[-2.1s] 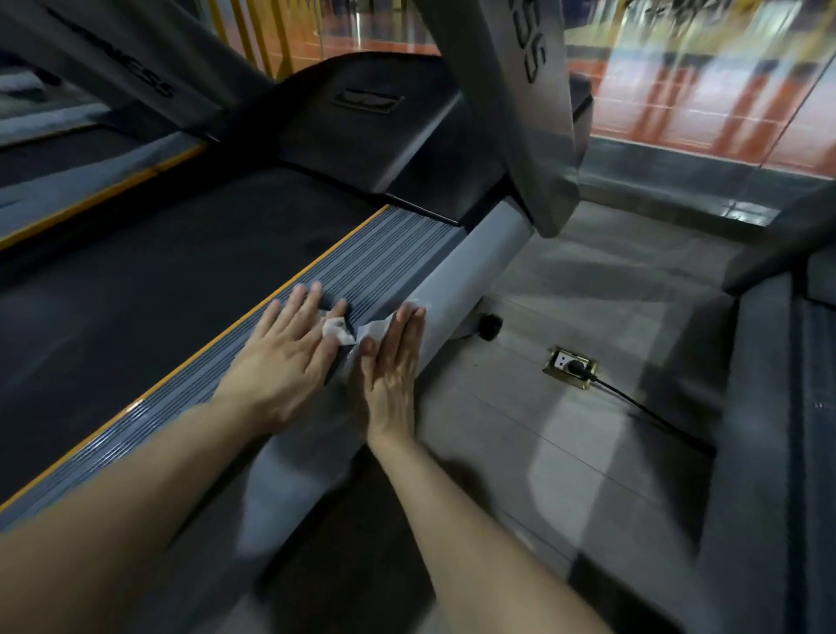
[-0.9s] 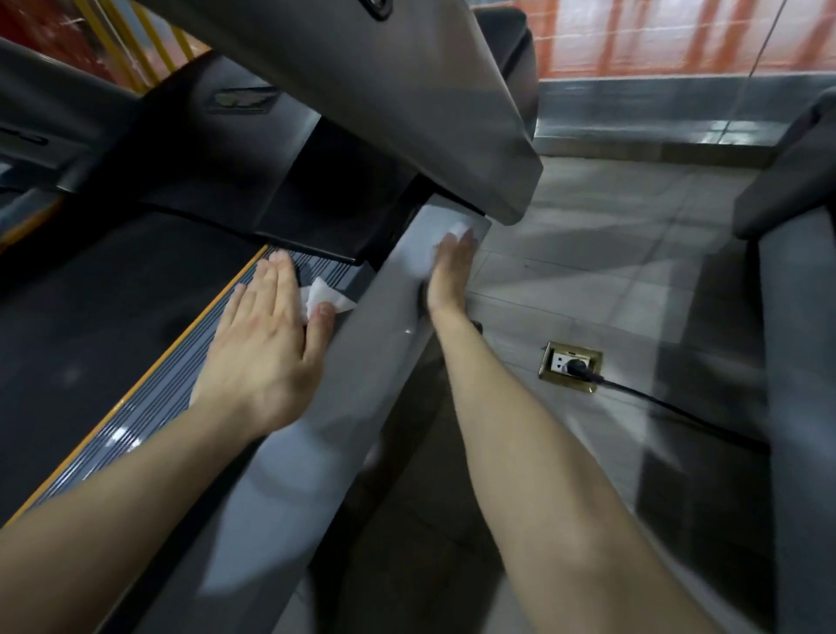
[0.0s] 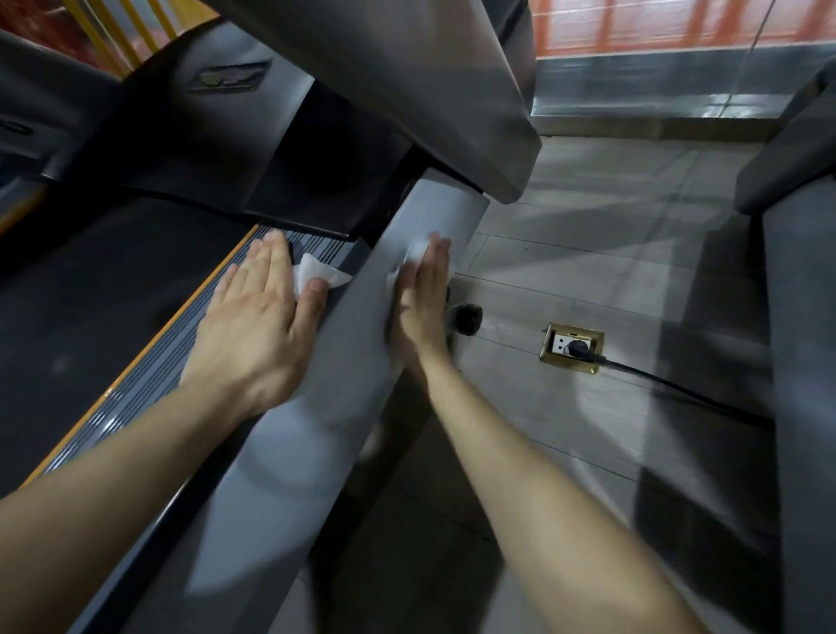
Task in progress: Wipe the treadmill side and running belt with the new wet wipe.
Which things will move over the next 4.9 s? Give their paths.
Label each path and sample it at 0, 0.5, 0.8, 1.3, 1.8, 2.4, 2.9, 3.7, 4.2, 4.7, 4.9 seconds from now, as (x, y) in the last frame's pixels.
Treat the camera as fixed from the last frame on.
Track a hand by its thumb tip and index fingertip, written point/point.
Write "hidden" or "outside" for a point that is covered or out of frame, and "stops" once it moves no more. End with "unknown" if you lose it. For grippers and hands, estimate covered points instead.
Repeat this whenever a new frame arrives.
white wet wipe: (317, 272) (321, 281) (156, 523) (158, 514) (161, 509) (162, 511) outside outside outside outside outside
white wet wipe: (414, 256) (263, 490) (353, 335) (336, 336) (258, 612) outside outside outside outside outside outside
left hand: (313, 280)/(272, 231) (319, 290)/(299, 237) (148, 532)/(191, 439) (149, 523)/(186, 438) (150, 519)/(182, 435) (153, 523)/(185, 434) outside outside outside outside unknown
right hand: (413, 253)/(442, 234) (258, 489)/(312, 436) (354, 327)/(390, 306) (326, 340)/(368, 299) (220, 633)/(251, 569) outside outside/(176, 619) outside outside outside outside

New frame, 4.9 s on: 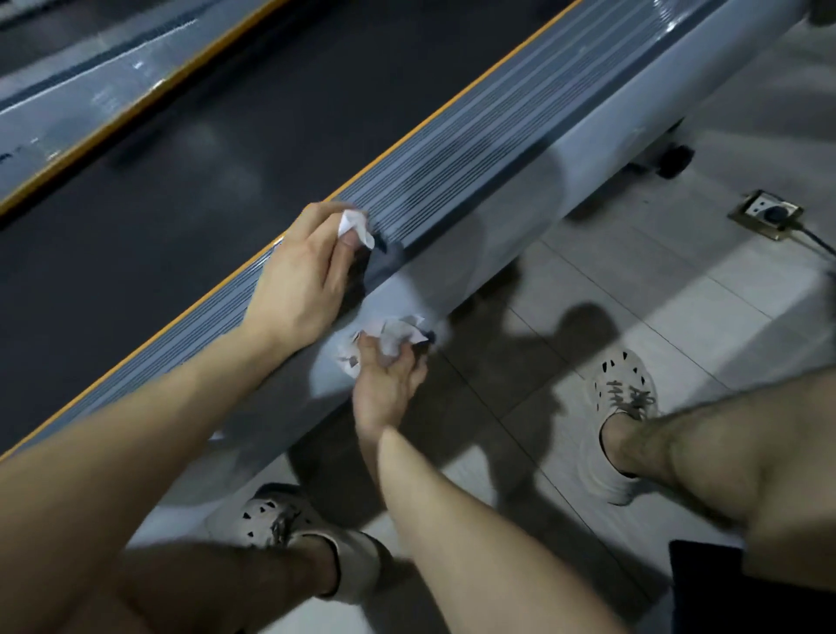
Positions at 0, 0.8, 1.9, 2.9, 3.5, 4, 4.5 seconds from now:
white wet wipe: (355, 227) (259, 285) (260, 438) (355, 391) (406, 330) (372, 381) (418, 353)
white wet wipe: (384, 341) (373, 351) (371, 344) (334, 305) (336, 366) (327, 358) (252, 339)
left hand: (349, 229)/(361, 242) (248, 260)/(236, 272) (331, 396)/(352, 358) (337, 337)/(324, 338) (300, 392)/(327, 358) (320, 368)/(297, 369) (228, 357)/(245, 303)
right hand: (361, 334)/(401, 340) (381, 365)/(373, 348) (373, 347)/(391, 338) (350, 407)/(366, 383) (385, 325)/(378, 326) (343, 352)/(345, 359) (438, 351)/(424, 337)

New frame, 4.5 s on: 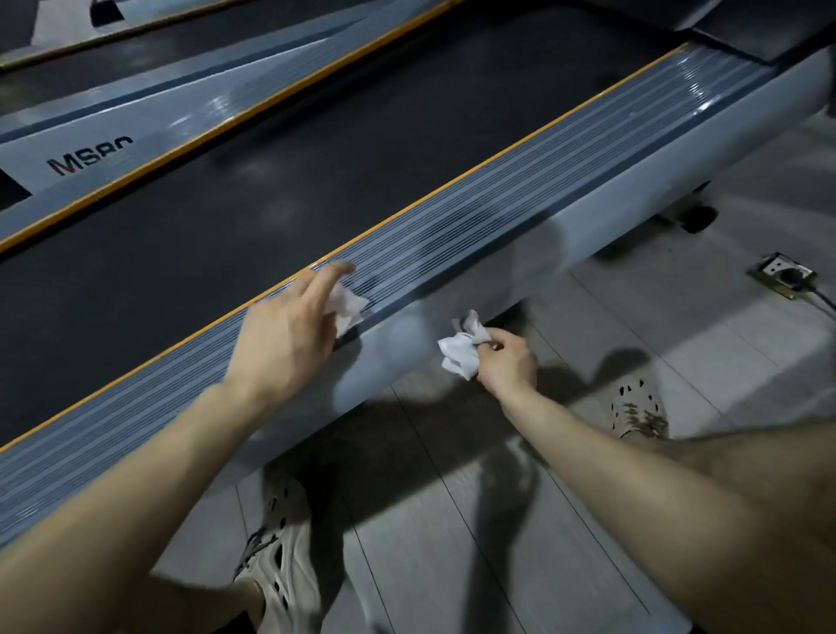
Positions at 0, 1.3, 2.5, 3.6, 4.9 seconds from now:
white wet wipe: (464, 346) (472, 306) (473, 327) (362, 367) (325, 384)
white wet wipe: (345, 307) (307, 328) (299, 330) (176, 499) (129, 438)
left hand: (323, 319)/(345, 277) (311, 388)/(303, 315) (310, 379)/(296, 316) (157, 508)/(170, 487) (174, 468)/(138, 428)
right hand: (482, 347)/(470, 334) (464, 324)/(475, 308) (473, 340)/(480, 330) (383, 367)/(370, 367) (368, 382)/(323, 384)

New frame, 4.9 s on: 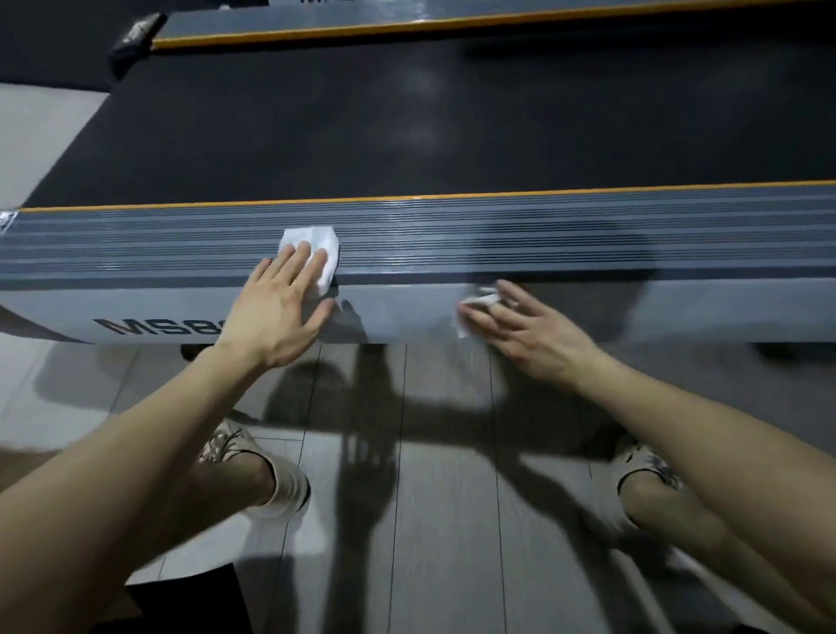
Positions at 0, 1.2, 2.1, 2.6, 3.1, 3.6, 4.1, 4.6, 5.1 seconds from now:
white wet wipe: (475, 309) (467, 309) (417, 337) (342, 332) (313, 339) (326, 345) (258, 344) (200, 340) (116, 334)
white wet wipe: (311, 254) (311, 258) (215, 265) (145, 372) (135, 369) (85, 383) (84, 416) (67, 427) (54, 419)
left hand: (330, 300)/(318, 250) (314, 300)/(319, 267) (205, 281)/(220, 266) (99, 360)/(148, 339) (119, 396)/(136, 383) (72, 386)/(91, 368) (64, 401)/(82, 389) (41, 408)/(63, 393) (31, 408)/(53, 404)
right hand: (515, 330)/(474, 307) (485, 318)/(486, 311) (453, 353)/(447, 346) (377, 339)/(376, 325) (341, 348)/(305, 339) (367, 357)/(330, 355) (289, 354)/(249, 349) (240, 344)/(202, 345) (165, 348)/(119, 341)

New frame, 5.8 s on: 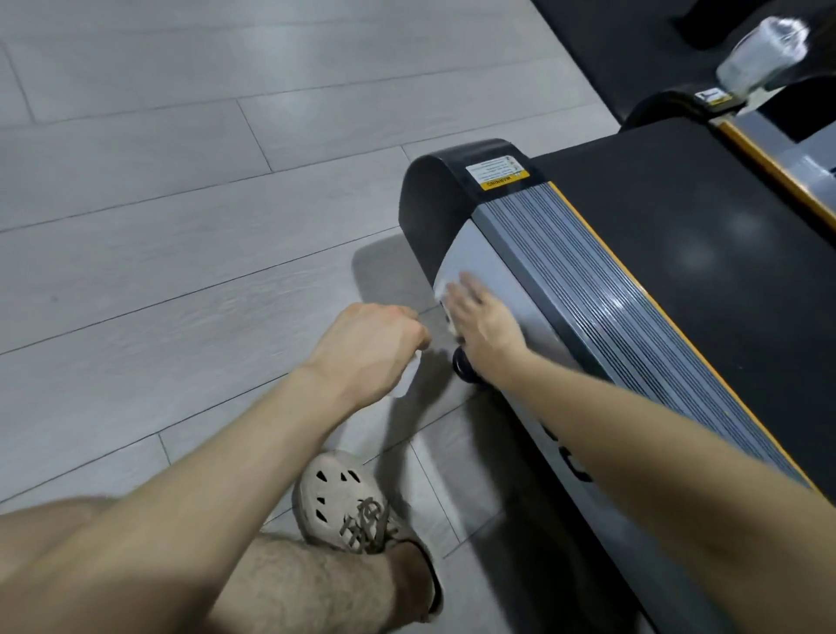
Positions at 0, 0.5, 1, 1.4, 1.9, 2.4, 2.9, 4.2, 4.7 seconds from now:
white wet wipe: (448, 305) (462, 269) (575, 200) (494, 184) (589, 333) outside outside outside outside
white wet wipe: (408, 374) (399, 376) (405, 371) (406, 377) (450, 376) (653, 474) outside outside outside
left hand: (402, 345)/(412, 349) (397, 346)/(404, 349) (409, 342)/(422, 340) (414, 348)/(421, 349) (449, 364)/(465, 365) (661, 457)/(677, 451) outside outside outside
right hand: (462, 345)/(444, 306) (468, 329)/(453, 283) (544, 208)/(559, 210) (494, 198)/(487, 193) (616, 340)/(585, 334) outside outside outside outside

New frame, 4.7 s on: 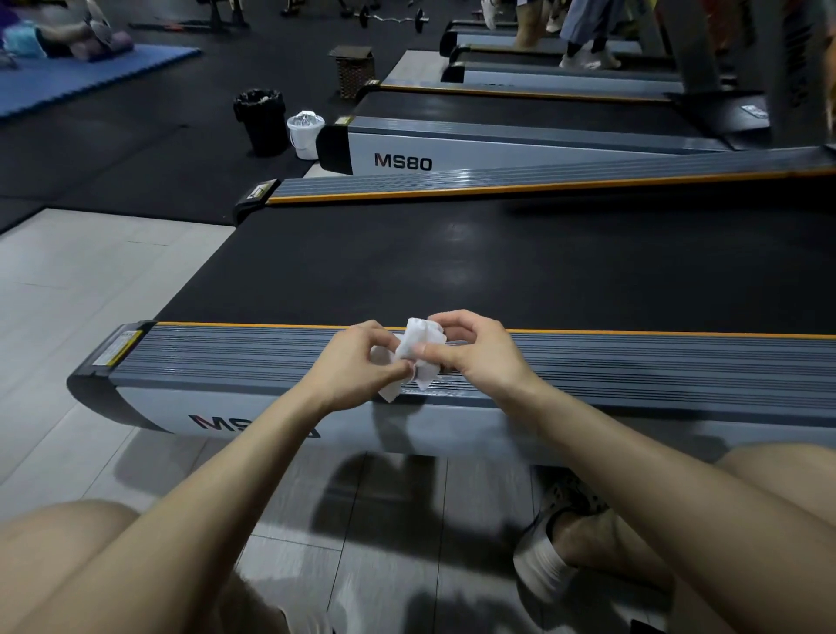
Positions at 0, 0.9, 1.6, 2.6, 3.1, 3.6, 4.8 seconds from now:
white wet wipe: (422, 348) (319, 367) (250, 332) (202, 284) (188, 309) (205, 325) (172, 301)
white wet wipe: (389, 370) (232, 423) (186, 350) (179, 345) (178, 342) (174, 345) (172, 346)
left hand: (415, 362)/(407, 363) (220, 406)/(239, 412) (169, 353)/(180, 349) (191, 343)/(154, 344) (187, 341)/(148, 338) (186, 348)/(143, 343) (182, 349)/(139, 342)
right hand: (418, 350)/(428, 329) (323, 362)/(317, 352) (253, 327)/(248, 328) (206, 282)/(198, 279) (199, 300)/(191, 307) (217, 316)/(204, 327) (193, 295)/(181, 308)

